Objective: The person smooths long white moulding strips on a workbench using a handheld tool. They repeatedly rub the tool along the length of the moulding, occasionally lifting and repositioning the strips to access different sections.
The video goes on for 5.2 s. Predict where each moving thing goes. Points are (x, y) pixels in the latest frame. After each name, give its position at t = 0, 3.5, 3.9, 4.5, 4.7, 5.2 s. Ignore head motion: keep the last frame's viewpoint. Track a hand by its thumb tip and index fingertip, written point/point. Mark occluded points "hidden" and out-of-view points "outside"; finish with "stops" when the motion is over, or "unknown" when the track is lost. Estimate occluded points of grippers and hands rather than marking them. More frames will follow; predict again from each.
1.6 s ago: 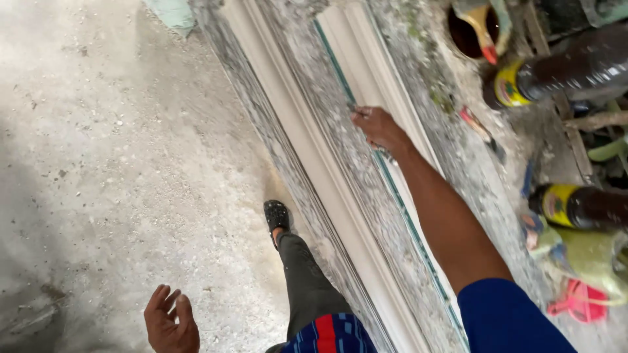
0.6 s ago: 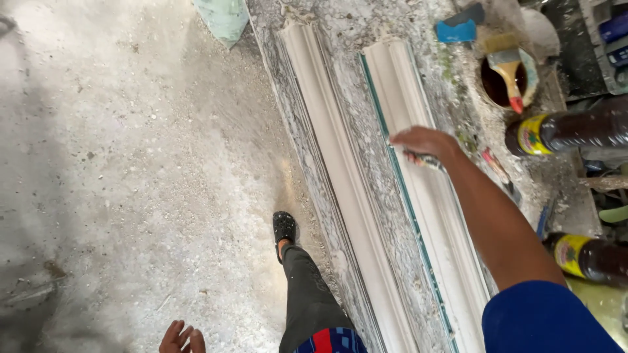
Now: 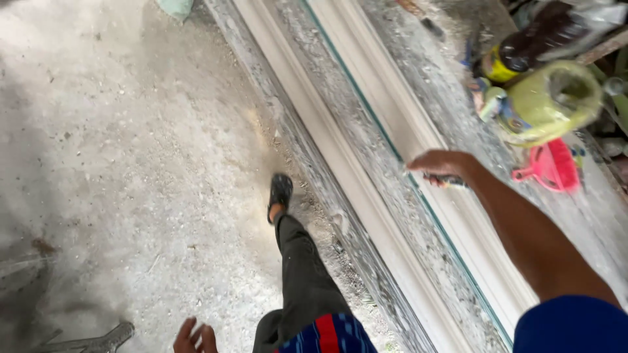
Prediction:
metal scraper with patterned handle: (435, 177) outside outside outside outside outside
right hand: (406, 162)/(415, 172) outside outside outside outside outside

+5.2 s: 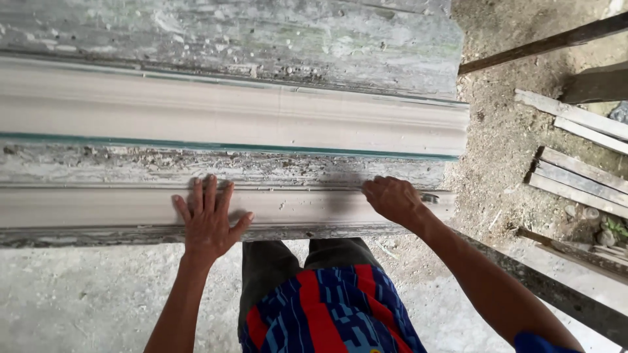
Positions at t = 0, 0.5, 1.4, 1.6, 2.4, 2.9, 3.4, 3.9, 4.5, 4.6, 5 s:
metal scraper with patterned handle: (400, 193) (466, 196) (459, 192) (425, 195) (479, 195) (424, 188) (442, 192) (404, 191) (402, 193) (380, 194) (316, 186)
left hand: (249, 218)/(229, 186) (251, 217)/(229, 186) (251, 218)/(228, 187) (250, 216)/(228, 186) (251, 213)/(229, 185) (249, 214)/(227, 186) (249, 215)/(227, 186) (210, 209)/(167, 213) (171, 213)/(144, 233) (172, 214)/(144, 231) (171, 210)/(143, 228)
right hand: (367, 193)/(367, 186) (437, 194)/(443, 192) (431, 182)/(424, 177) (420, 192)/(422, 195) (463, 196)/(454, 191) (404, 185)/(425, 199) (447, 178)/(437, 184) (392, 188)/(383, 176) (386, 198)/(379, 191) (366, 199)/(359, 192) (279, 191)/(279, 187)

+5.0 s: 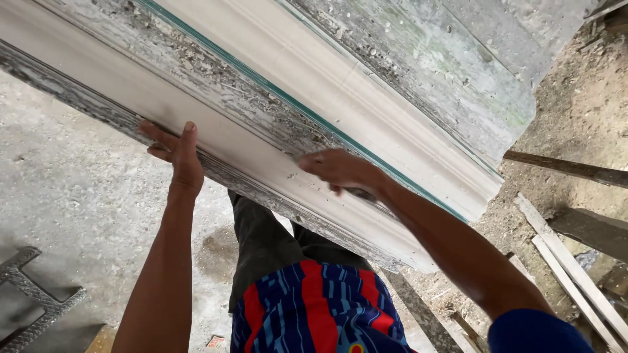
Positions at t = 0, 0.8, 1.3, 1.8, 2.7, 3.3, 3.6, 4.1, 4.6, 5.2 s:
metal scraper with patterned handle: (339, 179) (309, 165) (335, 189) (281, 147) outside (225, 131) outside (97, 38) outside (20, 1)
left hand: (187, 122)/(144, 123) (189, 124)/(148, 125) (193, 128)/(151, 126) (195, 124)/(154, 125) (221, 160)/(192, 143) outside outside outside outside outside
right hand: (304, 164)/(300, 161) (273, 155)/(271, 150) (301, 176)/(301, 170) (237, 136)/(243, 132) outside (188, 111)/(205, 112) outside (36, 16)/(74, 28) outside outside/(36, 4)

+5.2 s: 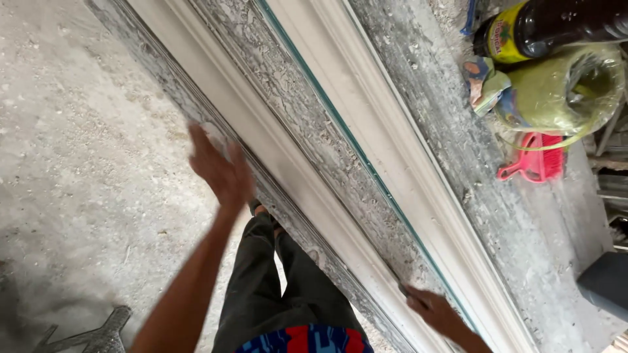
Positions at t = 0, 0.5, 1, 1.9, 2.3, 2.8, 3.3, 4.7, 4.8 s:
metal scraper with patterned handle: (426, 309) (317, 165) (412, 279) (194, 9) (319, 163) outside (277, 103) outside outside
left hand: (236, 147)/(198, 127) (225, 81)/(173, 64) (227, 77)/(176, 61) (232, 95)/(184, 81) outside outside outside outside outside
right hand: (406, 293)/(399, 279) (295, 149)/(291, 140) (394, 269)/(384, 255) outside (293, 147)/(296, 142) outside (248, 85)/(256, 85) outside outside

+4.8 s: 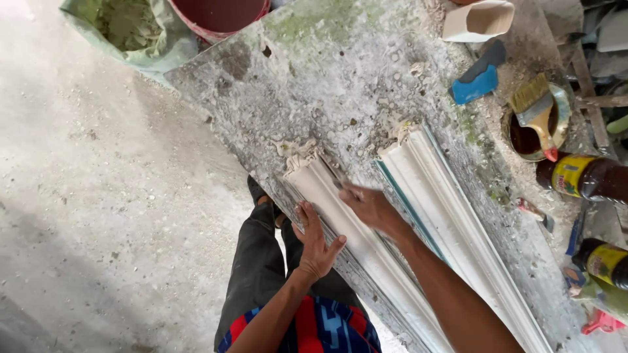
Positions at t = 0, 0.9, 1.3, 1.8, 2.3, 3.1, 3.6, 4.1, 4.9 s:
metal scraper with patterned handle: (361, 204) (359, 196) (402, 252) (420, 276) (353, 194) (415, 234) (439, 299) (350, 163) (305, 251)
left hand: (344, 238)/(307, 205) (324, 228)/(295, 199) (316, 222)/(290, 194) (317, 220)/(288, 194) (317, 220)/(285, 194) (308, 219)/(285, 194) (308, 218)/(284, 194) (301, 221)/(287, 194) (251, 220)/(252, 206)
right hand: (337, 191)/(339, 178) (349, 180)/(344, 171) (390, 231)/(382, 228) (406, 274)/(398, 255) (347, 191)/(343, 182) (403, 235)/(404, 210) (424, 281)/(421, 288) (345, 167)/(340, 158) (304, 244)/(303, 234)

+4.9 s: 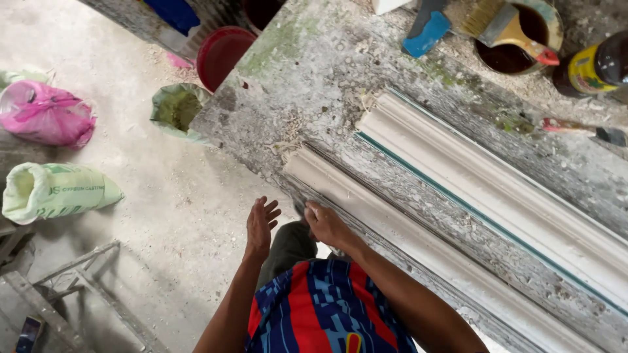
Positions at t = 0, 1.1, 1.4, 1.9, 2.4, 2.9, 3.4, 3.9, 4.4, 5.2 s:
metal scraper with patterned handle: (310, 222) (234, 111) (244, 122) (206, 150) (260, 194) (318, 228) (345, 230) (290, 191) (287, 187) (298, 176)
left hand: (257, 202)/(265, 198) (194, 139)/(213, 139) (201, 126)/(224, 129) (190, 126)/(216, 132) (169, 162)/(160, 163) (217, 138)/(193, 129) (265, 138)/(233, 121) (263, 133)/(235, 119) (262, 130)/(237, 117) (259, 129)/(235, 116)
right hand: (304, 213)/(308, 209) (219, 117)/(230, 120) (242, 128)/(241, 117) (201, 135)/(207, 141) (248, 191)/(263, 177) (302, 224)/(317, 213) (330, 226)/(340, 212) (280, 193)/(287, 177) (278, 191)/(284, 175) (292, 178)/(300, 180)

